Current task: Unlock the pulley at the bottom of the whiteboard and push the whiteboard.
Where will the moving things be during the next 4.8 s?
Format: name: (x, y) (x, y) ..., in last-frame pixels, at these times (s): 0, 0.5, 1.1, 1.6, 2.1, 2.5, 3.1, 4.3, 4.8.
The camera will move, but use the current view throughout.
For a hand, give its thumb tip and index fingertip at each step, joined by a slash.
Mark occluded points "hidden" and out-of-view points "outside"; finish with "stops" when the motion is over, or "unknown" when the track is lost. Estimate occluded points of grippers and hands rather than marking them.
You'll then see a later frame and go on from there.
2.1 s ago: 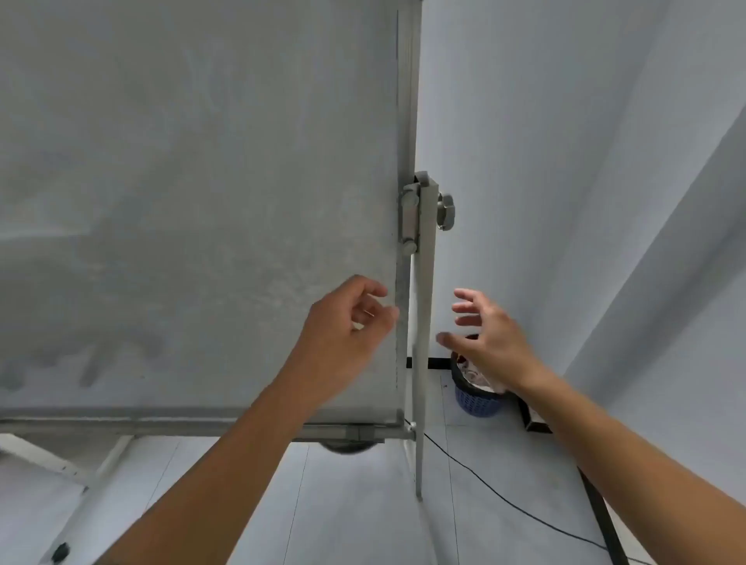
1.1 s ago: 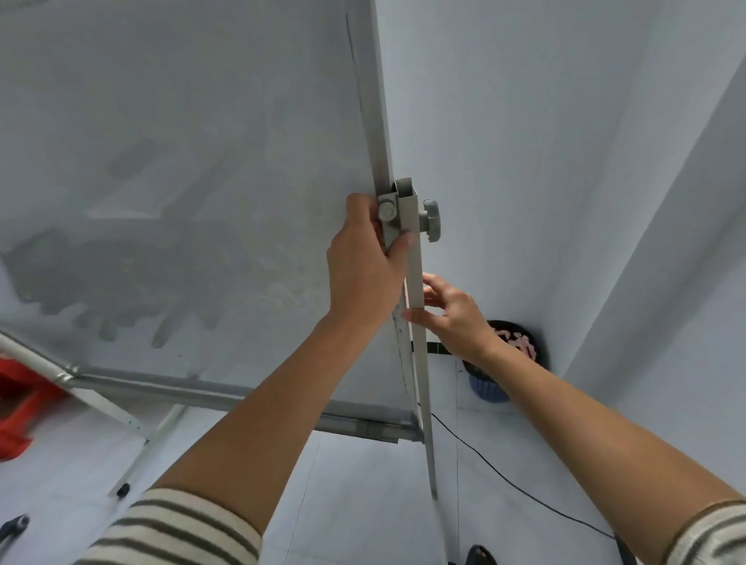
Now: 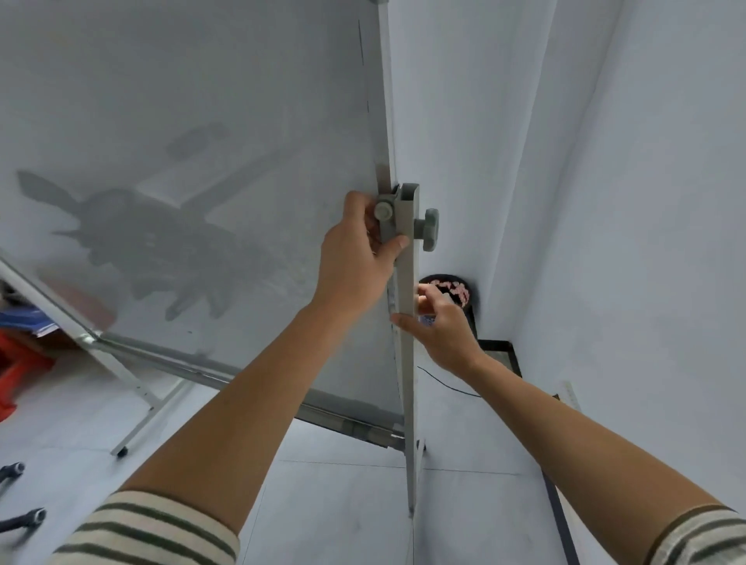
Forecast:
wheeled whiteboard with metal frame: (210, 215) (180, 352) outside hidden hidden hidden hidden hidden hidden
left hand: (406, 235)/(380, 213) (536, 527)/(479, 462) unknown
right hand: (389, 314)/(402, 293) (464, 543)/(479, 488) unknown

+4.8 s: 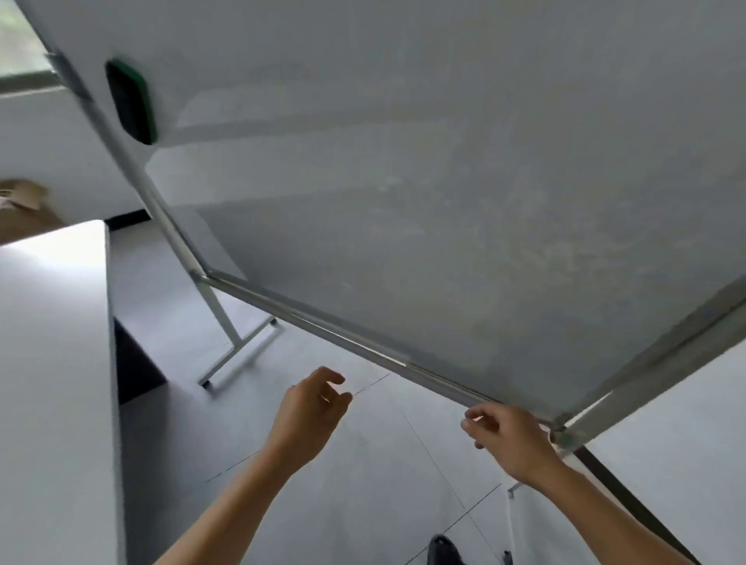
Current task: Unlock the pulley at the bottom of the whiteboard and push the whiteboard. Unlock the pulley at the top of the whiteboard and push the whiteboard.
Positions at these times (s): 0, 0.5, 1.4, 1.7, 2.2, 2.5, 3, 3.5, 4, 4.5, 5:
wheeled whiteboard with metal frame: (420, 186) (420, 186) (420, 186) (221, 120) (248, 97) (275, 93) (300, 75) (331, 46) (344, 36) (357, 46) (401, 72)
left hand: (347, 393)/(345, 386) (182, 422)/(178, 418) (69, 147)/(76, 149) (95, 114)/(109, 121) (161, 92)/(176, 113) (209, 82)/(217, 102) (270, 79)/(283, 89) (304, 76)/(311, 75) (309, 73)/(321, 76) (318, 77)/(335, 77) (344, 102)/(370, 103)
right hand: (461, 424)/(464, 422) (330, 338)/(331, 336) (188, 245)/(189, 243) (190, 235)/(191, 232) (214, 206)/(214, 201) (236, 194)/(237, 190) (270, 185)/(275, 185) (305, 146)/(317, 150) (313, 115)/(320, 124) (333, 138)/(338, 146) (364, 170)/(364, 182)

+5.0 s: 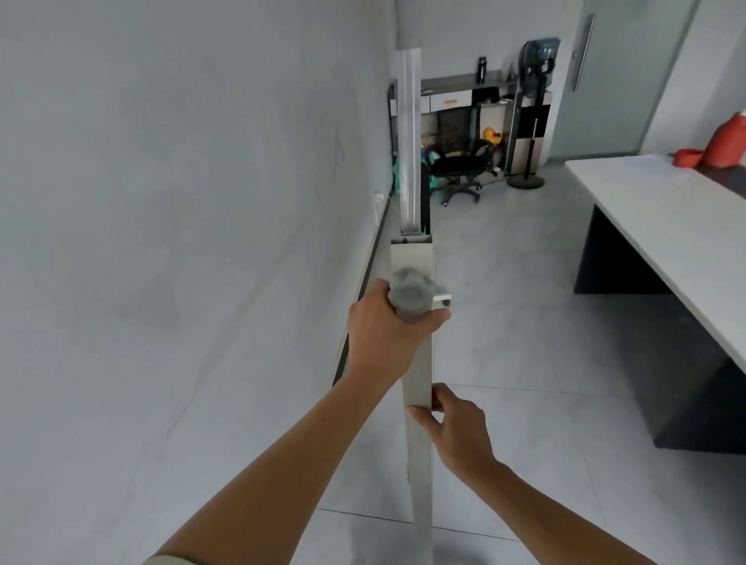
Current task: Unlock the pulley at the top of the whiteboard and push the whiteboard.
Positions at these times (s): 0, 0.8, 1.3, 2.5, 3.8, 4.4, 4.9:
wheeled whiteboard with metal frame: (410, 198) (455, 128) (469, 103) (501, 72) (540, 52) (552, 43) (566, 36)
left hand: (452, 306)/(407, 296) (473, 172)/(454, 173) (483, 134)/(470, 135) (502, 92)/(495, 94) (528, 70)/(523, 70) (537, 63)/(535, 62) (547, 59)/(544, 58)
right hand: (409, 405)/(421, 398) (445, 246)/(455, 250) (460, 197)/(468, 201) (486, 139)/(491, 142) (513, 107)/(517, 110) (523, 97)/(527, 100) (533, 91)/(537, 94)

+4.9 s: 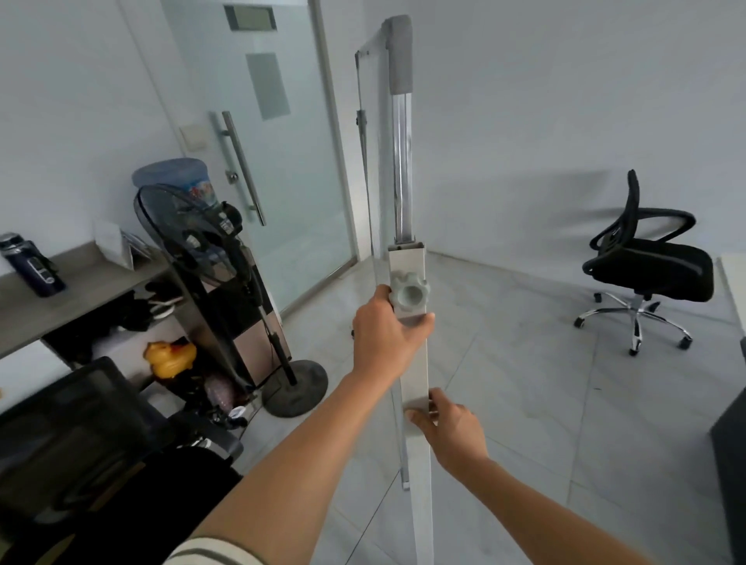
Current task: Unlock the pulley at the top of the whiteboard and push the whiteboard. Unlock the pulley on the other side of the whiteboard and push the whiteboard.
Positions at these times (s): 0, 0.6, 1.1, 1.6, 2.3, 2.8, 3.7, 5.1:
wheeled whiteboard with metal frame: (390, 192) (362, 160) (330, 145) (329, 137) (352, 142) (322, 235) (322, 235) (449, 98)
left hand: (431, 311)/(408, 304) (373, 231)/(361, 227) (324, 203)/(318, 200) (315, 189)/(312, 184) (325, 184)/(319, 182) (383, 275)/(384, 273) (478, 190)/(480, 189) (459, 106)/(459, 112)
right hand: (406, 407)/(423, 406) (362, 307)/(377, 309) (319, 265)/(331, 270) (311, 245)/(323, 250) (343, 252)/(347, 255) (447, 267)/(448, 268) (531, 201)/(532, 200) (456, 142)/(447, 139)

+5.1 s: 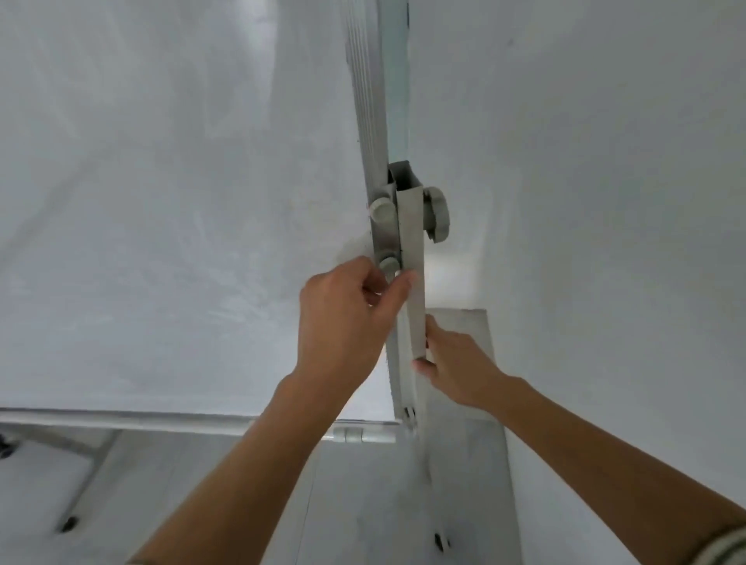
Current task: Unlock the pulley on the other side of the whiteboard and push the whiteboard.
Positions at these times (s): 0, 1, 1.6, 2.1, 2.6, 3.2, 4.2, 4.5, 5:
wheeled whiteboard with metal frame: (198, 227) outside outside outside (204, 234) (204, 234) (204, 234) (204, 234) outside
left hand: (413, 270)/(387, 293) (4, 343)/outside outside outside outside outside outside outside outside
right hand: (411, 358)/(409, 318) (125, 435)/(156, 388) (73, 441)/(112, 400) (95, 427)/(119, 404) (58, 510)/(99, 472) outside outside outside outside

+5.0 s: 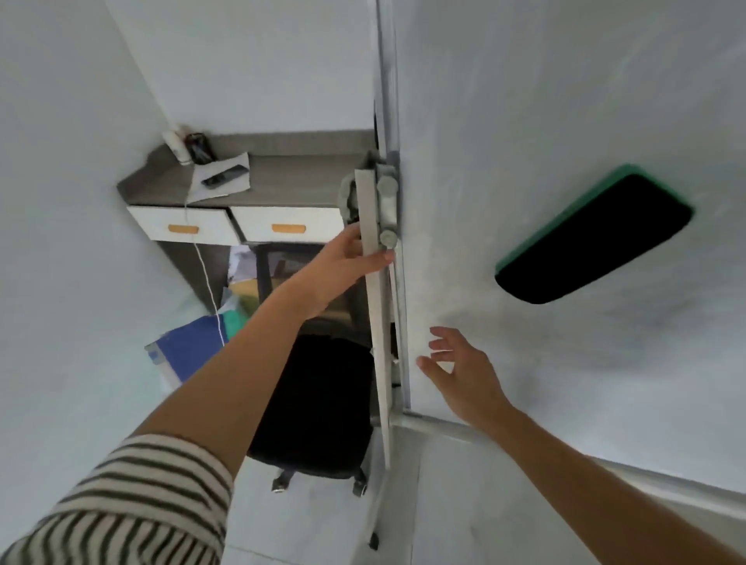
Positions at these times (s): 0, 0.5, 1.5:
wheeled whiteboard with metal frame: (571, 245) (716, 277) outside
left hand: (396, 260)/(387, 237) (476, 313)/(468, 303) (546, 435)/(532, 393)
right hand: (419, 358)/(428, 331) (433, 397)/(459, 356) outside/(627, 538)

